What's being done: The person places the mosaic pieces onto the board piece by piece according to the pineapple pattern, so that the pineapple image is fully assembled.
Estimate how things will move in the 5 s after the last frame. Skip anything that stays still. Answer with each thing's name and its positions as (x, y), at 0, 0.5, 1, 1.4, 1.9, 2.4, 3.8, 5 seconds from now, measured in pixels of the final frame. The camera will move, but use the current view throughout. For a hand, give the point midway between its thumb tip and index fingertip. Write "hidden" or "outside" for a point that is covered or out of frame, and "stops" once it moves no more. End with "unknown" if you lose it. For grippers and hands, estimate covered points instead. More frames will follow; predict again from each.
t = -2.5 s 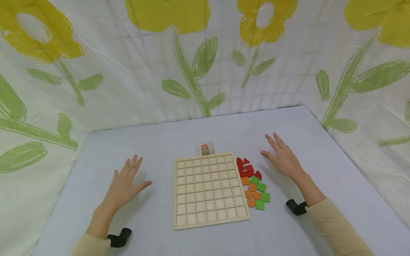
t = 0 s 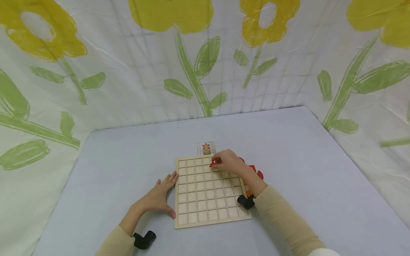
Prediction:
red quarter-circle tile: (252, 168) (252, 168) (252, 168) (252, 168) (252, 168) (252, 167) (228, 167) (200, 176)
right hand: (209, 165) (202, 168) (203, 167) (211, 160) (246, 163) (250, 167) (225, 169) (196, 179)

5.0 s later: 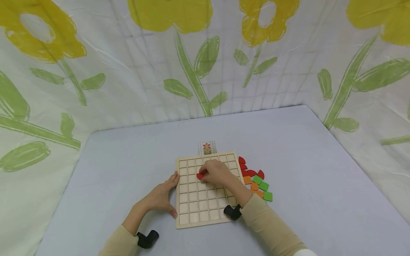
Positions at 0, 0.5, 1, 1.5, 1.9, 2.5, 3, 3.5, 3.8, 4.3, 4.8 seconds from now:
orange square tile: (247, 180) (247, 180) (247, 180) (247, 180) (248, 180) (248, 179) (240, 176) (221, 178) (213, 176) (210, 175) (209, 175)
right hand: (197, 179) (197, 177) (227, 170) (244, 179) (245, 181) (245, 181) (236, 177) (217, 178) (209, 177) (205, 177) (204, 170)

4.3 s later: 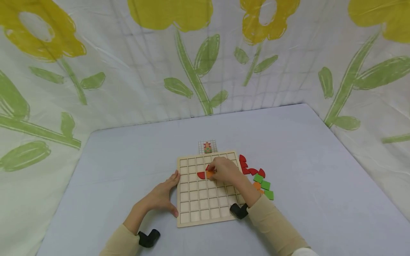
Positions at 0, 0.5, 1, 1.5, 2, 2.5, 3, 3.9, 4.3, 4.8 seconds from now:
red quarter-circle tile: (242, 159) (242, 159) (242, 159) (242, 159) (242, 159) (242, 159) (243, 159) (245, 157) (232, 163) (219, 173)
right hand: (206, 176) (205, 169) (205, 167) (213, 163) (205, 165) (223, 158) (243, 156) (242, 157) (229, 165) (217, 175)

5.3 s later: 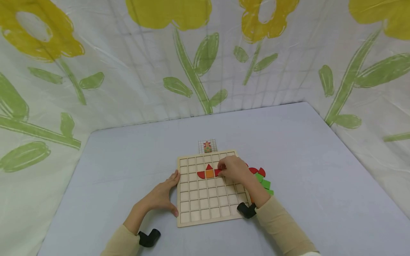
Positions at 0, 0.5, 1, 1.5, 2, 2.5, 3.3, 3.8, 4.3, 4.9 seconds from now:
red quarter-circle tile: (262, 172) (262, 172) (262, 172) (262, 172) (262, 172) (265, 168) (252, 162) (223, 171) (204, 182) (202, 184)
right hand: (215, 174) (214, 173) (218, 169) (247, 162) (262, 172) (261, 170) (248, 162) (218, 173) (199, 184) (198, 183)

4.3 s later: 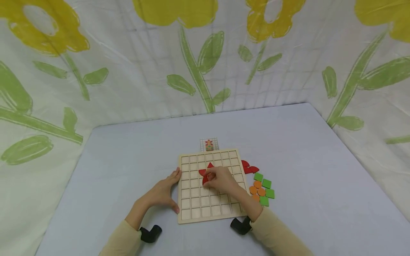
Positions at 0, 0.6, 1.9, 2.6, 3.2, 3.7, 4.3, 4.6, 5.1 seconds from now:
orange round tile: (253, 190) (253, 190) (253, 190) (253, 189) (252, 187) (253, 188) (247, 180) (234, 180) (213, 181)
right hand: (200, 182) (200, 181) (235, 171) (248, 190) (249, 186) (249, 188) (243, 182) (229, 181) (208, 181)

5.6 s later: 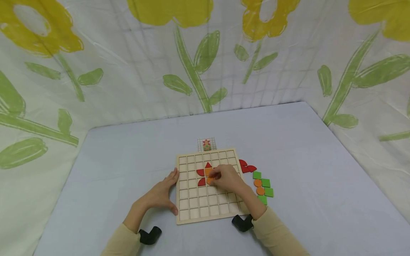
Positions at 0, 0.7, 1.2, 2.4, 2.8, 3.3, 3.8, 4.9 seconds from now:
red quarter-circle tile: (243, 163) (243, 163) (243, 163) (247, 161) (247, 161) (230, 170) (219, 179) (219, 180)
right hand: (206, 181) (223, 171) (250, 165) (242, 162) (242, 162) (226, 167) (217, 176) (215, 182)

